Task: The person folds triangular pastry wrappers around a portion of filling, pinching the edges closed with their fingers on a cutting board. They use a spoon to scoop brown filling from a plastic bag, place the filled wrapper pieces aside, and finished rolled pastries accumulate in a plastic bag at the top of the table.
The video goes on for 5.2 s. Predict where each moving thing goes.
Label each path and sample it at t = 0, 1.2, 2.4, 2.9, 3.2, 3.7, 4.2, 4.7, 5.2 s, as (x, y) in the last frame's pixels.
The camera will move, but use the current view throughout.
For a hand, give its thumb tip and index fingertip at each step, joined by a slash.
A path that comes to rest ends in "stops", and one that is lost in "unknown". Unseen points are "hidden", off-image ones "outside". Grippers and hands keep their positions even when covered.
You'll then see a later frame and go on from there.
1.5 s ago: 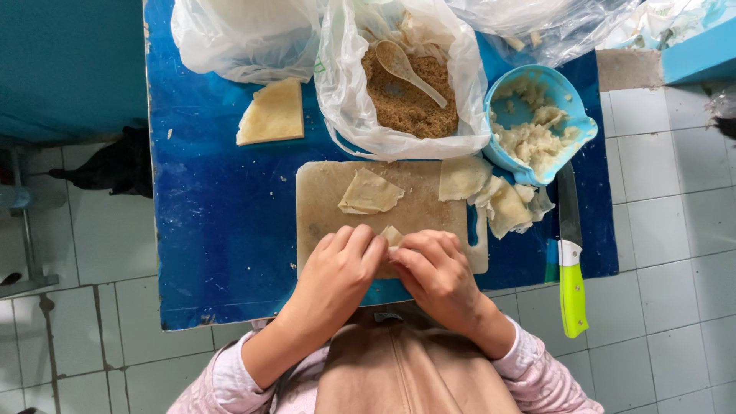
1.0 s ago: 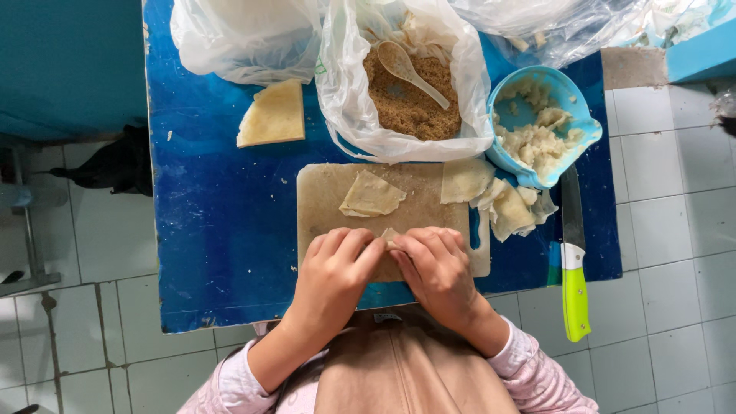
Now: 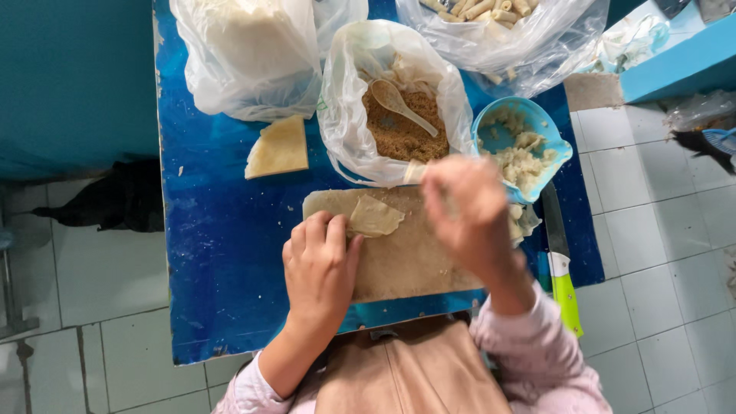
pastry wrapper for a filled roll: (375, 217) (383, 238) (377, 248) stops
translucent plastic spoon: (400, 106) (393, 102) (417, 128) (422, 126) (416, 209) (393, 249) (411, 212) (402, 107) (402, 107)
left hand: (359, 238)/(346, 217) (359, 245)/(355, 221) (356, 252)/(343, 221) (352, 254)/(341, 223) (357, 264)/(345, 231) (354, 265)/(339, 225) (357, 259)/(337, 219) (363, 261)/(358, 255) (366, 261)/(357, 254)
right hand: (433, 186)/(434, 180) (416, 117)/(417, 114) (444, 123)/(441, 122) (454, 123)/(451, 123) (457, 209)/(453, 204) (434, 254)/(431, 248) (452, 215)/(449, 209) (421, 167)/(423, 166) (402, 244)/(396, 236)

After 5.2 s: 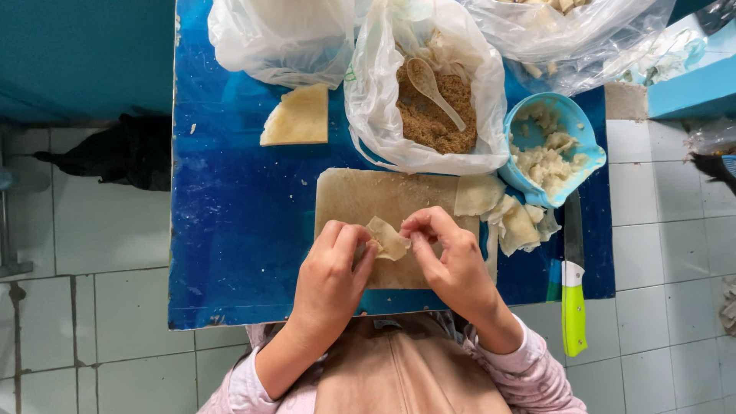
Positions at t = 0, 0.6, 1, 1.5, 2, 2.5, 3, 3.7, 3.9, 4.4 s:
pastry wrapper for a filled roll: (388, 239) (380, 236) (379, 236) (379, 232) (377, 232) (376, 228) (375, 229) (374, 227) (378, 225) (380, 235)
left hand: (372, 247)/(365, 239) (371, 257)/(377, 241) (367, 267)/(373, 244) (370, 242)/(361, 238) (357, 258)/(365, 237) (359, 243)/(365, 232) (353, 254)/(365, 231) (357, 248)/(365, 208) (361, 240)/(371, 217) (354, 258)/(366, 219)
right hand: (412, 234)/(407, 226) (392, 243)/(395, 237) (397, 259)/(391, 246) (389, 243)/(392, 238) (387, 244)/(391, 237) (388, 238)/(385, 230) (382, 244)/(386, 237) (391, 243)/(383, 224) (388, 238)/(386, 223) (389, 246)/(391, 217)

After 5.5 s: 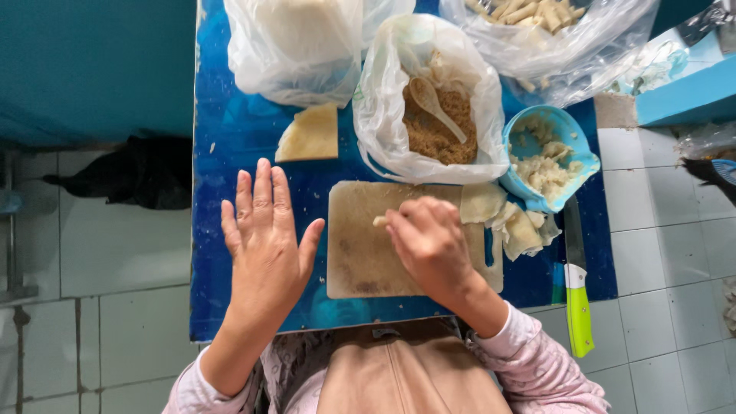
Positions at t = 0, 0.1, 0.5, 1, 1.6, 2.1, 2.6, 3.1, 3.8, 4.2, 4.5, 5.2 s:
pastry wrapper for a filled roll: (383, 221) (398, 175) hidden hidden hidden hidden hidden hidden hidden hidden hidden hidden
stack of triangular pastry wrappers: (311, 136) (311, 136) (311, 136) (293, 125) (351, 215) (335, 203) (332, 230) (329, 215) (335, 223) (344, 224) (346, 223) (276, 216)
thin triangular pastry wrapper: hidden hidden hidden hidden hidden (390, 180) (366, 211) (376, 208) hidden hidden hidden (389, 263)
left hand: (318, 223)/(273, 172) (313, 216)/(266, 165) (337, 218)/(290, 169) (301, 192)/(297, 168) (327, 189)/(348, 151) (323, 162)/(326, 146) (342, 172)/(345, 166) (349, 183)/(342, 187) (293, 151)/(341, 144) (312, 168)/(332, 136) (317, 180)/(337, 136) (315, 169)/(303, 144)
right hand: (388, 227)/(387, 211) (412, 189)/(415, 172) outside (308, 132)/(317, 131) (359, 204)/(361, 193) (405, 137)/(397, 140) (396, 152)/(379, 141) (381, 157)/(379, 153) (329, 217)/(342, 202) (347, 190)/(336, 188) (338, 189)/(341, 184) (365, 150)/(366, 146)

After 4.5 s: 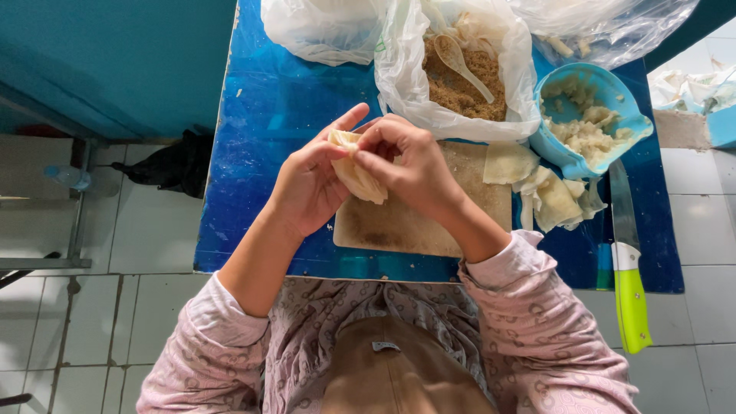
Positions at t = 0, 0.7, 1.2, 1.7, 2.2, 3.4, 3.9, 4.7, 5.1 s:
stack of triangular pastry wrappers: (357, 168) (280, 134) (311, 137) (295, 150) stops
thin triangular pastry wrapper: hidden (377, 139) (382, 115) (332, 178) (385, 230) (401, 202) (399, 161) (390, 171) (389, 176)
left hand: (337, 144)/(362, 108) (334, 127)/(324, 101) (298, 134)/(314, 121) (297, 195)/(327, 162) (380, 232)/(379, 205) (383, 194)/(384, 184) (386, 153)/(365, 147) (373, 163)/(358, 153) (351, 132)/(349, 118)
right hand: (357, 156)/(361, 152) (387, 116)/(389, 115) (416, 93)/(409, 97) (348, 158)/(352, 148) (400, 226)/(394, 222) (425, 191)/(418, 185) (418, 152)/(425, 140) (412, 162)/(427, 147) (403, 167)/(414, 165)

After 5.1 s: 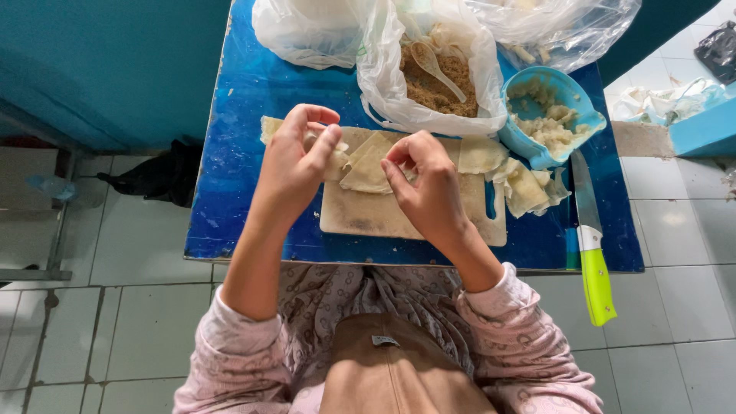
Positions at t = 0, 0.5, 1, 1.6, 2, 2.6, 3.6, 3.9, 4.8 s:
thin triangular pastry wrapper: (329, 156) (367, 179) (402, 216) (380, 189) stops
thin triangular pastry wrapper: hidden hidden hidden hidden (318, 153) (324, 158) (329, 152) (316, 167) (300, 162)
left hand: (336, 131)/(334, 119) (374, 196)/(333, 141) (381, 225)/(377, 204) (339, 192)/(330, 184) (288, 166)/(288, 166) (322, 174)/(337, 168) (288, 168)/(312, 147) (296, 167)/(310, 150) (309, 183)/(304, 168)
right hand: (386, 164)/(396, 163) (381, 199)/(388, 192) (414, 206)/(410, 201) (393, 173)/(393, 167) (327, 160)/(330, 154) (336, 162)/(337, 157) (329, 144)/(328, 139) (328, 154)/(326, 151) (316, 167)/(329, 170)

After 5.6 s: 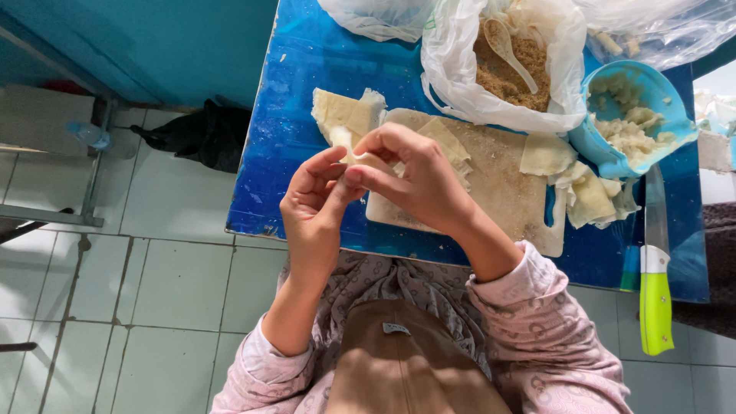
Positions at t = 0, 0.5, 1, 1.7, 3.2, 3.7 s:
stack of triangular pastry wrappers: (338, 116) (338, 116) (338, 116) (338, 116) (333, 103) (317, 126)
thin triangular pastry wrapper: (357, 155) (410, 133) (427, 183) (427, 183) hidden hidden
thin triangular pastry wrapper: hidden (299, 233) (402, 245) (418, 215) hidden hidden
left hand: (348, 177)/(340, 150) (295, 179)/(329, 180) (390, 233)/(410, 232) (402, 214)/(383, 207) (317, 134)/(337, 106) (290, 138)/(320, 117)
right hand: (356, 174)/(365, 155) (429, 114)/(422, 116) (438, 242)/(427, 216) (437, 210)/(441, 200) (349, 161)/(349, 150) (354, 136)/(350, 118)

